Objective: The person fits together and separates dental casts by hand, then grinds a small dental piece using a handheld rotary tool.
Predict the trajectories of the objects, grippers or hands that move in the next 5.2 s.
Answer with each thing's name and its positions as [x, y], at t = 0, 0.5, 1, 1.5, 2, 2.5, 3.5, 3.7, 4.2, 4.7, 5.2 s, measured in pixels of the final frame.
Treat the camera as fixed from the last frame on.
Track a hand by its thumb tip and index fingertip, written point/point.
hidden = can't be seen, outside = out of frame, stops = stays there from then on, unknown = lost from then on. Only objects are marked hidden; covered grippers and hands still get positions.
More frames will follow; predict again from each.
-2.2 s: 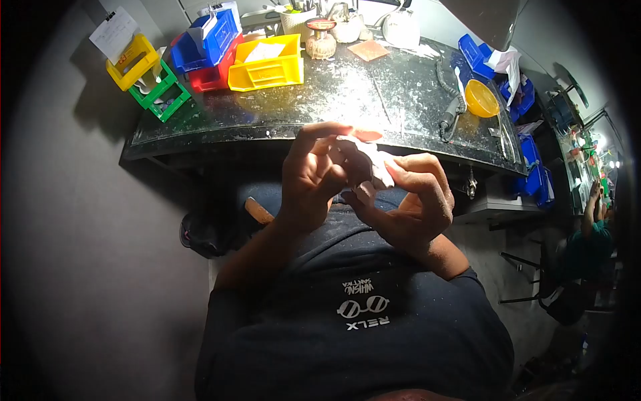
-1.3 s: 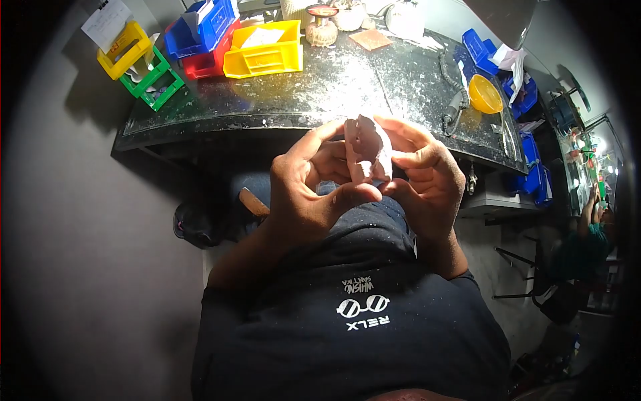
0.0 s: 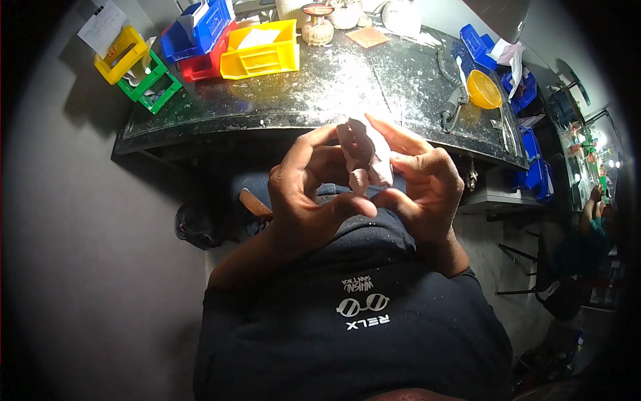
pink upper dental cast: [353, 155] [443, 89] [578, 121] [567, 157] [526, 120] [448, 115] [377, 147] [381, 151] [372, 156] [345, 131] [370, 131]
pink lower dental cast: [377, 153] [436, 119] [574, 212] [559, 250] [503, 168] [449, 167] [376, 169] [381, 173] [371, 177] [362, 144] [390, 136]
left hand: [377, 212]/[339, 122] [385, 196]/[334, 102] [318, 104]/[298, 80] [310, 113]/[295, 86] [308, 118]/[298, 90] [338, 128]/[333, 107] [370, 172]/[358, 126] [381, 182]/[370, 132] [379, 190]/[360, 133] [363, 158]/[329, 117] [361, 157]/[355, 130]
right hand: [371, 204]/[394, 158] [418, 126]/[469, 71] unknown

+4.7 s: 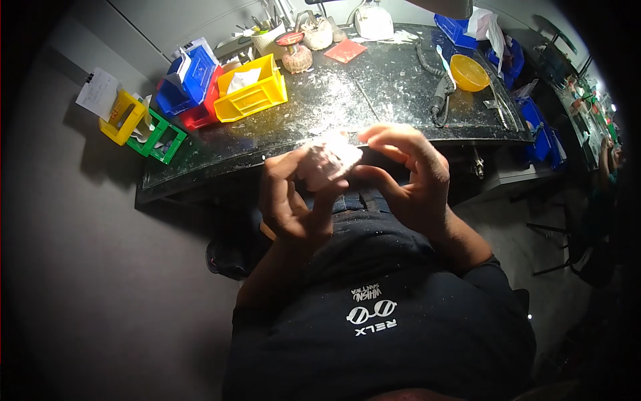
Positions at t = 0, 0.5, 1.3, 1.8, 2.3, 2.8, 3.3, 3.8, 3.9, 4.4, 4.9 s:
pink upper dental cast: [320, 158] [346, 152] [337, 163] [337, 159] [334, 154] [345, 162] [346, 167] [345, 172] [344, 173] [349, 177] [350, 179]
pink lower dental cast: [339, 166] [365, 152] [356, 165] [356, 160] [355, 155] [366, 167] [346, 184] [347, 189] [346, 189] [351, 196] [351, 198]
left hand: [342, 179]/[304, 149] [341, 178]/[332, 155] [344, 186]/[323, 134] [350, 189]/[326, 133] [348, 180]/[320, 136] [352, 179]/[322, 140] [360, 190]/[337, 155] [367, 193]/[343, 161] [366, 195]/[342, 161] [363, 198]/[343, 162] [366, 206]/[344, 164]
right hand: [361, 171]/[372, 134] [352, 188]/[363, 141] [361, 192]/[366, 155] [359, 188]/[362, 151] [357, 186]/[358, 151] [356, 192]/[359, 157] [367, 196]/[361, 165] [369, 189]/[359, 157] [369, 188]/[357, 158] [371, 188]/[359, 161] [371, 191]/[365, 162]

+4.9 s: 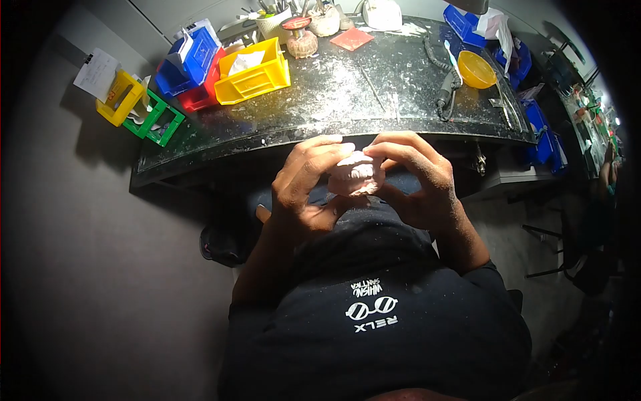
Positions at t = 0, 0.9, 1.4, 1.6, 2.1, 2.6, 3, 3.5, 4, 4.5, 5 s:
pink upper dental cast: [356, 165] [353, 164] [350, 156] [350, 155] [351, 157] [344, 158] stops
pink lower dental cast: [356, 184] [354, 183] [367, 154] [366, 152] [405, 130] stops
left hand: [370, 194]/[350, 149] [370, 195]/[348, 152] [340, 156]/[349, 150] [340, 155]/[346, 147] [318, 153]/[344, 143] [300, 148]/[340, 139] [296, 148]/[338, 137] [295, 149]/[334, 138] [293, 148]/[333, 137] stops
right hand: [376, 179]/[373, 147] [373, 182]/[371, 145] [369, 165]/[372, 124] [359, 181]/[368, 124] [436, 130]/[400, 106] [455, 123]/[417, 110] [444, 115]/[392, 111] stops

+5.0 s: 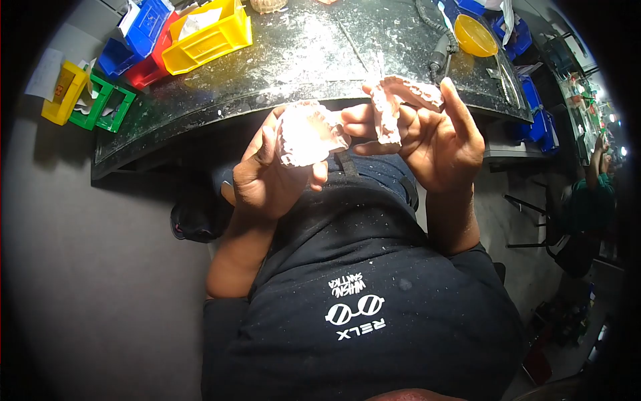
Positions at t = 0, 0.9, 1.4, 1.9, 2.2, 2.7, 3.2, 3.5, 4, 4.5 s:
pink upper dental cast: [311, 133] [310, 133] [321, 135] [406, 119] [451, 115] [511, 156] [541, 163] [535, 155] [497, 136] [463, 135]
pink lower dental cast: [400, 102] [415, 88] [343, 136] [422, 129] [458, 128] [511, 168] [542, 176] [538, 167] [505, 147] [474, 145]
left hand: [248, 125]/[297, 104] [249, 124]/[303, 105] [313, 146]/[303, 113] [402, 129]/[376, 70] [448, 140]/[443, 70] [463, 192]/[495, 134] [348, 350]/[375, 332] [341, 348]/[355, 329] outside/[316, 396] outside
right hand: [449, 82]/[376, 73] [471, 87]/[394, 65] [340, 171]/[348, 99] [406, 149]/[426, 89] [468, 142]/[479, 99] [511, 179]/[515, 157] [545, 179]/[544, 168] [540, 169]/[537, 160] [510, 148]/[505, 137] [483, 140]/[472, 133]

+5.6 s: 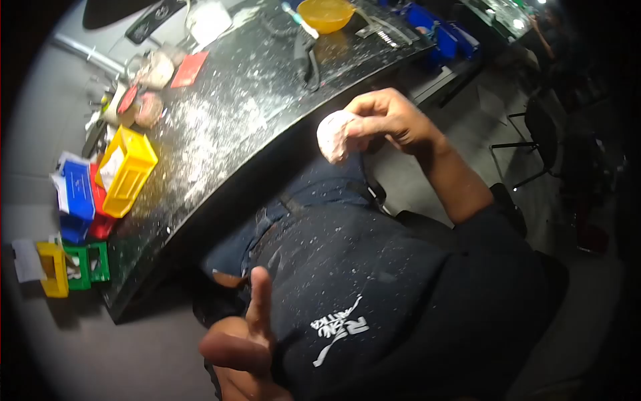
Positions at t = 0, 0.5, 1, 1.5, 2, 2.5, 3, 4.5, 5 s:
left hand: [225, 276]/[218, 284] [206, 310]/[187, 320] [206, 294]/[196, 284] [185, 329]/[199, 295] [187, 320]/[166, 312] [203, 325]/[179, 302] outside/[226, 393] outside outside
right hand: [350, 125]/[344, 126] [342, 120]/[334, 125] [339, 125]/[335, 129] [338, 123]/[334, 129] [340, 120]/[338, 130] [337, 122]/[334, 131] [339, 118]/[335, 129] [340, 117]/[333, 124] [345, 115]/[336, 123]

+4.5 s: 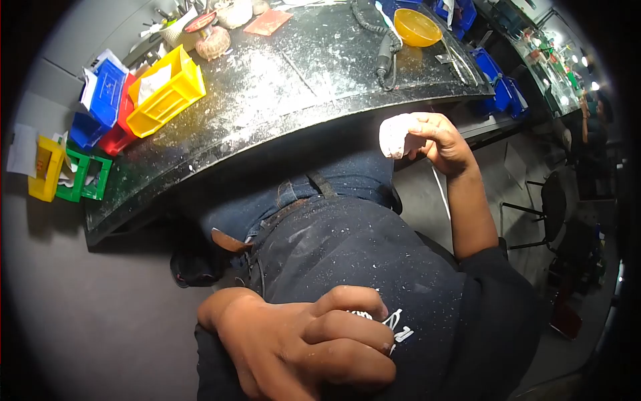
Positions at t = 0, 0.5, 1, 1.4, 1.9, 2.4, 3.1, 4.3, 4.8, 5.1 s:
pink upper dental cast: [391, 135] [394, 136] [391, 135] [393, 135] [391, 135] [393, 135] [383, 121] [376, 123] [374, 123] [363, 126]
pink lower dental cast: [404, 136] [406, 137] [404, 136] [406, 137] [404, 136] [406, 137] [396, 118] [391, 121] [389, 121] [377, 124]
left hand: outside/[330, 399] outside outside/[309, 400] outside outside [227, 389]/[298, 372] [303, 285]/[306, 284] outside/[66, 379] outside [206, 357]/[82, 181]
right hand: [413, 123]/[402, 127] [418, 123]/[405, 127] [414, 124]/[404, 128] [417, 125]/[405, 127] [414, 125]/[402, 126] [414, 125]/[403, 128] [403, 104]/[393, 112] [403, 111]/[387, 110] [401, 110]/[385, 109] [390, 113]/[374, 111]

